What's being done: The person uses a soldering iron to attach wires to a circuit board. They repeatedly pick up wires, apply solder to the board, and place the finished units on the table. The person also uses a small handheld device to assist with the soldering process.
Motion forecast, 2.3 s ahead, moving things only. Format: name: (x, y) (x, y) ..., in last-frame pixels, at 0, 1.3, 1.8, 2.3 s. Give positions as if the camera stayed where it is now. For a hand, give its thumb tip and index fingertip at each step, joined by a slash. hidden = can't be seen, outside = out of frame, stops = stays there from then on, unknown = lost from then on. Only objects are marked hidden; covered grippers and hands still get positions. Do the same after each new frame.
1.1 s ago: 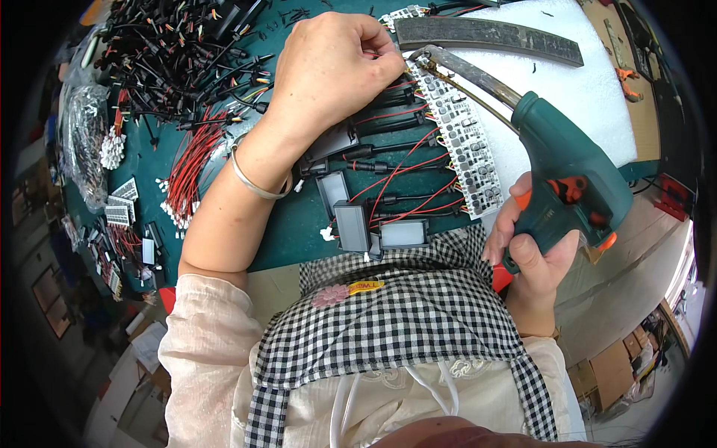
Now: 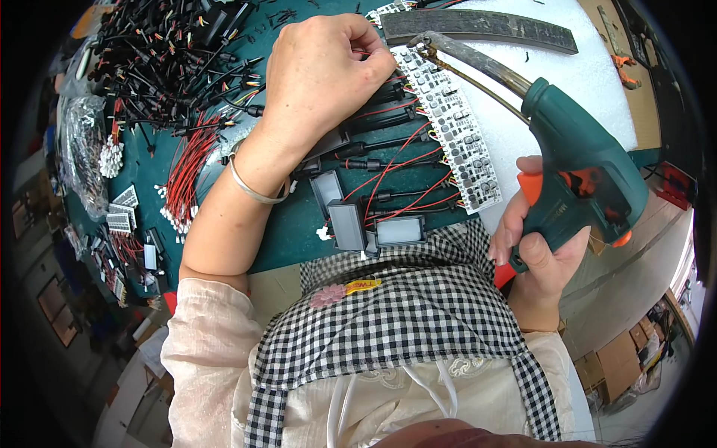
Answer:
green soldering gun with orange trigger: (574, 157) (553, 139) (576, 138) (627, 171)
right hand: (535, 232)/(533, 154) (499, 230)/(518, 167) (528, 236)/(533, 157) (555, 229)/(585, 140)

